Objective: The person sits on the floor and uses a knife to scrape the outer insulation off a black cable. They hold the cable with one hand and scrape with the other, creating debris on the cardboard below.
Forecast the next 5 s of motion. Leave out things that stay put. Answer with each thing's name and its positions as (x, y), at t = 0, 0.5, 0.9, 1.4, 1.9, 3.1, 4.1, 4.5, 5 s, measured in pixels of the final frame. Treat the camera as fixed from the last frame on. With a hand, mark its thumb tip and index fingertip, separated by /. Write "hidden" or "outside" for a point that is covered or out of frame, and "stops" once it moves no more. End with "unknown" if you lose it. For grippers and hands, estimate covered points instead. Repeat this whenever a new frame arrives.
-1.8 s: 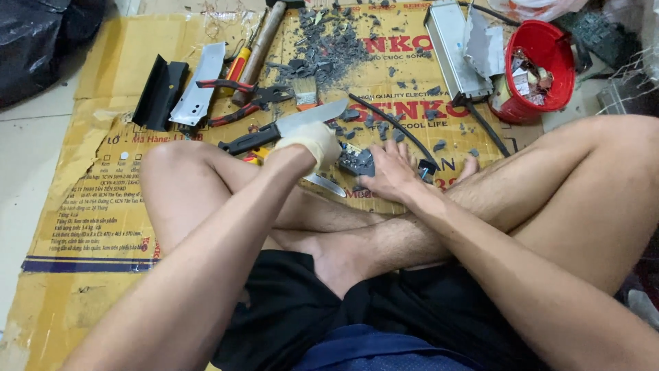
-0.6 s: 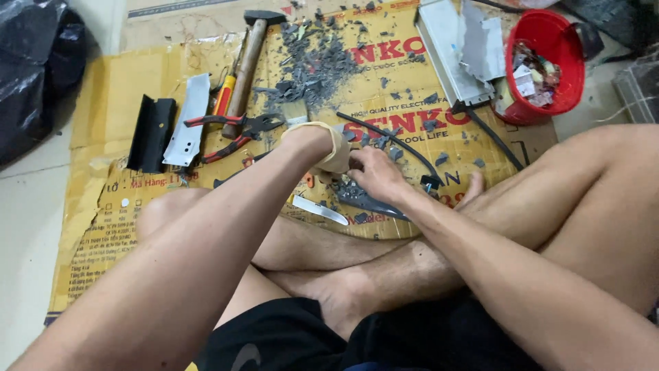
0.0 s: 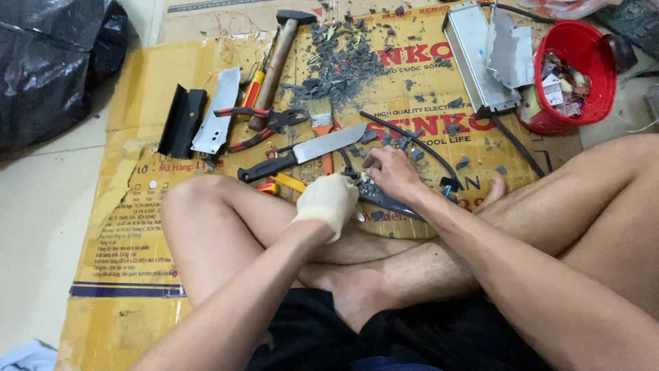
small metal prying tool: (355, 181) (353, 185) (352, 189) (350, 193) (355, 197) hidden (353, 192) (351, 192) (348, 192)
left hand: (349, 195)/(348, 198) (348, 172)/(333, 173) (345, 184)/(334, 189) (354, 205)/(355, 199) (358, 207)/(352, 202) (340, 184)/(332, 189) (353, 200)/(351, 200) (342, 186)/(334, 184) (340, 193)/(344, 195)
right hand: (367, 174)/(366, 170) (365, 180)/(364, 171) (362, 180)/(362, 171) (354, 180)/(354, 176) (379, 156)/(379, 160) (361, 185)/(358, 181) stops

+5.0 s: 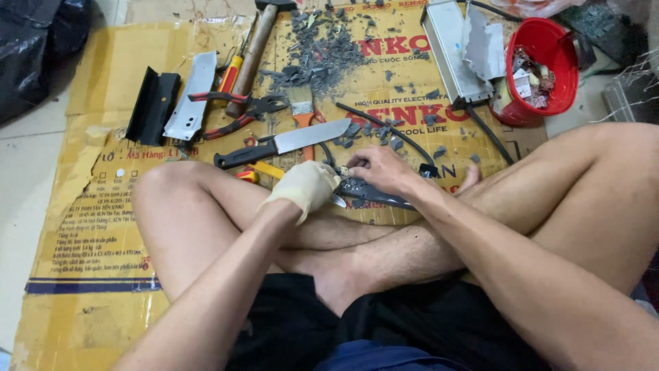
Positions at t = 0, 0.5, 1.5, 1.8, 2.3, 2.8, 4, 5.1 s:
dark grey potted circuit board with black cable: (379, 192) (381, 192) (381, 193) (391, 190) (384, 193) (384, 186) (391, 193) (380, 178)
small metal prying tool: (339, 178) (345, 179) (346, 178) (345, 179) hidden hidden (358, 179) (347, 173)
left hand: (331, 179)/(335, 182) (342, 188)/(343, 191) (349, 186)/(347, 185) (349, 190)/(346, 185) (347, 199)/(349, 196) (353, 189)/(346, 185) (352, 187)/(358, 189) (337, 185)/(346, 190)
right hand: (351, 174)/(350, 169) (354, 171)/(353, 170) (357, 158)/(356, 160) (485, 77)/(470, 88) (367, 190)/(380, 169) (367, 203)/(378, 176) (374, 173)/(376, 167) (367, 198)/(384, 174)

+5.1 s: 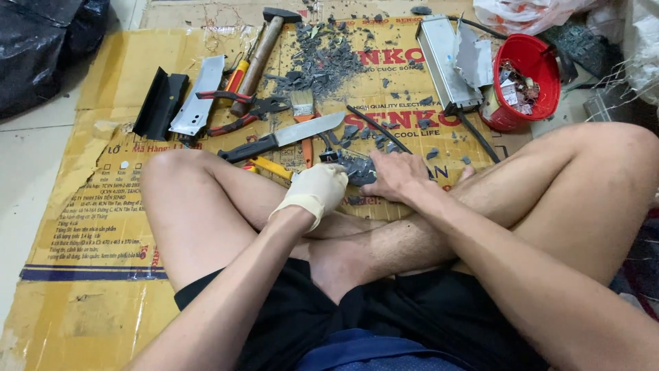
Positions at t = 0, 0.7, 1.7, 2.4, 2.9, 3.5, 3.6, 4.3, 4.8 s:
small metal prying tool: (343, 168) hidden (339, 148) (337, 163) hidden hidden hidden (343, 171) (342, 171)
left hand: (333, 178)/(342, 185) (355, 175)/(352, 181) (329, 163)/(336, 156) (333, 172)/(334, 170) (318, 178)/(321, 185) (343, 173)/(343, 175) (347, 171)/(346, 173) (343, 186)/(341, 191) (341, 165)/(334, 168)
right hand: (362, 192)/(379, 170) (361, 194)/(382, 174) (352, 164)/(372, 163) (361, 147)/(372, 161) (346, 185)/(368, 152) (352, 185)/(374, 160) stops

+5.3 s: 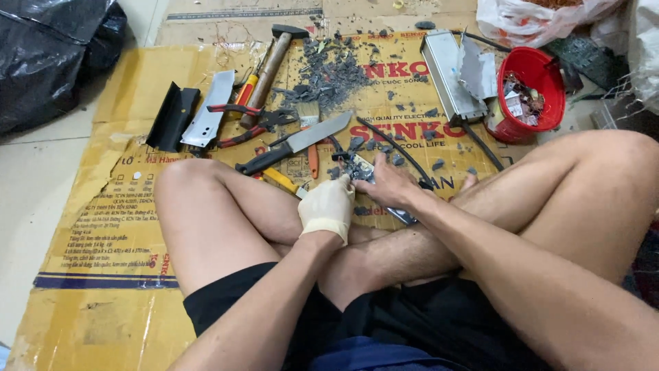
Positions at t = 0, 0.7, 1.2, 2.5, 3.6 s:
dark grey potted circuit board with black cable: (377, 183) (375, 185) (373, 178) (375, 178) (368, 172)
left hand: (351, 184)/(352, 185) (342, 191)/(350, 179) (344, 176)/(336, 177) (340, 188)/(347, 191) (348, 184)/(347, 188)
right hand: (353, 184)/(376, 170) (355, 180)/(374, 166) (355, 187)/(373, 168) (362, 191)/(371, 168) (353, 156)/(368, 159)

